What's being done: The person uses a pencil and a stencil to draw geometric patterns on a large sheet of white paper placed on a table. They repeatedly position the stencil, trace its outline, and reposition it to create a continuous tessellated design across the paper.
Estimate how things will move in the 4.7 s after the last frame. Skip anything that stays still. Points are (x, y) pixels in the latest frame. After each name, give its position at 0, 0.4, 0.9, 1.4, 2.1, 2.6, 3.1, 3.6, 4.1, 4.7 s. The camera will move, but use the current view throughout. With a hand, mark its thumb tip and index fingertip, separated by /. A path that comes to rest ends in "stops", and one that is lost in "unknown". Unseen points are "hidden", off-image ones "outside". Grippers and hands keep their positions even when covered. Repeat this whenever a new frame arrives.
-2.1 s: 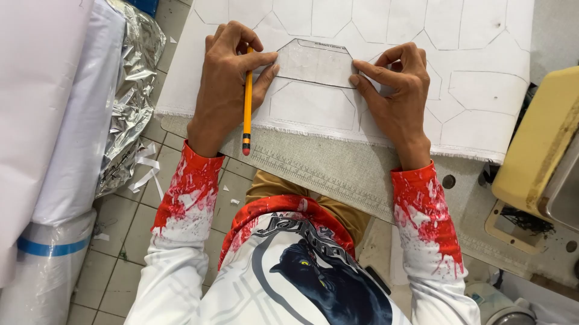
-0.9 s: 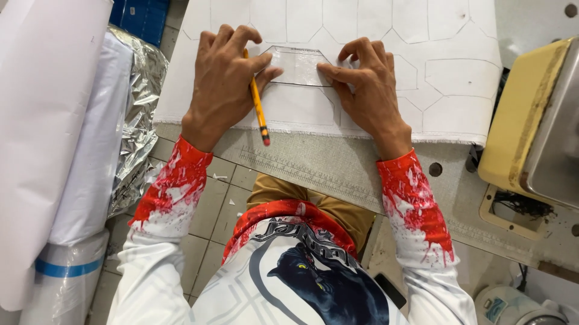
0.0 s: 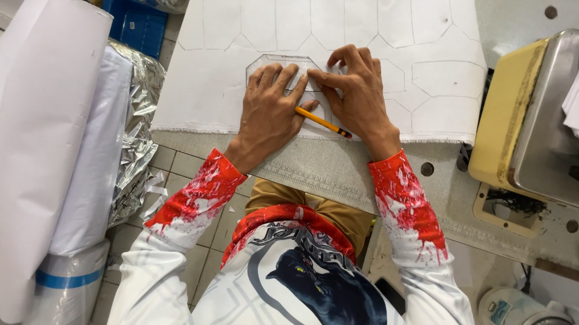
yellow pencil with red eraser: (312, 117) (312, 116) (380, 66) (337, 86) (335, 86) (334, 86) (344, 67) outside (313, 19) (315, 33)
right hand: (313, 80)/(307, 74) (309, 129)/(313, 113) (375, 76)/(374, 78) (315, 78)/(313, 70) (316, 77)/(312, 70) (319, 76)/(311, 68) (329, 79)/(327, 62) (448, 5)/outside (290, 14)/(307, 20) (272, 38)/(284, 36)

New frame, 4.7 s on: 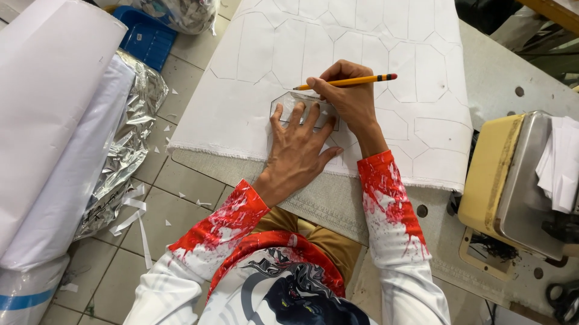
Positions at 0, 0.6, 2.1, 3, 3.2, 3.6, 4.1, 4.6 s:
yellow pencil with red eraser: (345, 82) (339, 82) (339, 77) (382, 95) (383, 104) (389, 119) (385, 117) (377, 142)
right hand: (306, 80)/(316, 80) (302, 78)/(314, 87) (299, 78)/(310, 84) (341, 90)/(352, 96) (343, 95)/(355, 103) (349, 106)/(362, 115) (346, 102)/(360, 113) (347, 119)/(358, 131)

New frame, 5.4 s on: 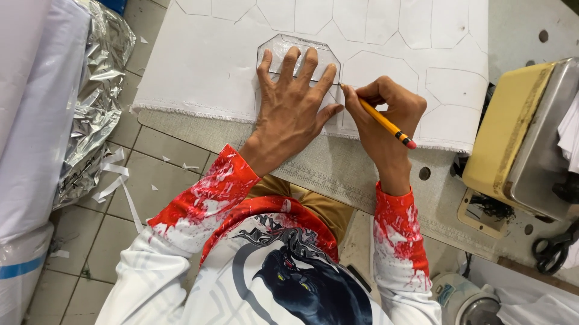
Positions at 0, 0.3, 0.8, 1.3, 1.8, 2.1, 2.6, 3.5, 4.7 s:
yellow pencil with red eraser: (377, 116) (396, 111) (364, 87) (358, 88) (337, 72) (326, 80) (318, 84) (252, 64) (238, 39)
left hand: (340, 106)/(331, 65) (343, 106)/(331, 66) (330, 94)/(332, 65) (297, 78)/(312, 69) (293, 71)/(310, 56) (290, 76)/(339, 23) (294, 67)/(308, 44) (277, 33)/(272, 19) (276, 39)/(277, 36)
right hand: (344, 84)/(356, 98) (360, 72)/(370, 73) (341, 71)/(341, 65) (343, 73)/(338, 64) (323, 57)/(322, 48) (318, 58)/(310, 38) (327, 60)/(324, 67) (313, 70)/(284, 58) (314, 68)/(277, 59)

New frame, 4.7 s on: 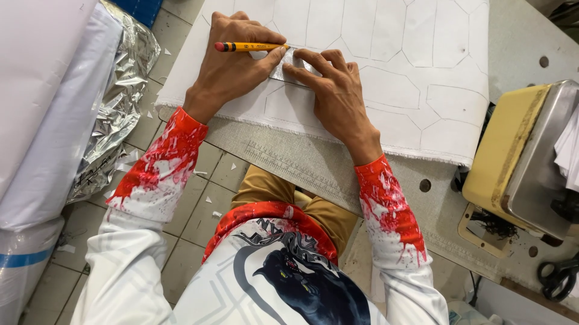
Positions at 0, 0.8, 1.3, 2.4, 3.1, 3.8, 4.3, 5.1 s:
yellow pencil with red eraser: (252, 47) (235, 61) (253, 46) (246, 106) (247, 98) (250, 81) (247, 102) (288, 83)
left hand: (286, 48)/(288, 46) (271, 60)/(274, 58) (287, 48)/(289, 50) (269, 89)/(271, 86) (269, 83)/(273, 80) (273, 74)/(275, 68) (269, 89)/(272, 84) (314, 115)/(289, 117)

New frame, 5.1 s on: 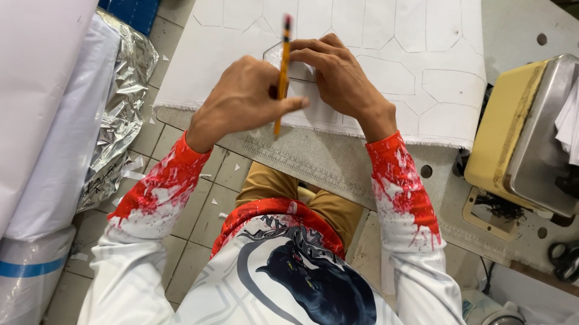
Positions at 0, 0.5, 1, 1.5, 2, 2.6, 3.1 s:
yellow pencil with red eraser: (282, 77) (311, 111) (307, 88) stops
left hand: (309, 106)/(285, 110) (317, 127)/(306, 103) (302, 77)/(303, 78) (294, 72)/(324, 76) (293, 67)/(325, 83) (301, 71)/(322, 83) (300, 75)/(319, 81)
right hand: (321, 67)/(285, 59) (309, 65)/(284, 66) (324, 67)/(300, 66) (328, 72)/(326, 53) (329, 77)/(329, 73) (333, 80)/(334, 76) (335, 84)/(334, 79)

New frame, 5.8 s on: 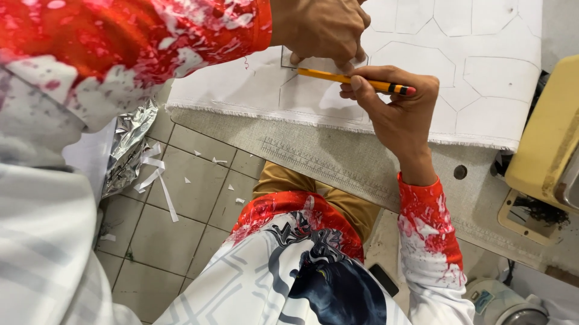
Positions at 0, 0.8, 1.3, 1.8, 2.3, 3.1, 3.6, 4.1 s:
yellow pencil with red eraser: (355, 81) (352, 80) (393, 86) (404, 87) (409, 84) (432, 87) (437, 87) (439, 90)
right hand: (351, 77)/(347, 74) (347, 75)/(347, 71) (384, 77)/(386, 78) (396, 78)/(399, 77) (403, 75)/(403, 76) (427, 75)/(427, 79) (431, 75)/(430, 79) (434, 76)/(432, 81)

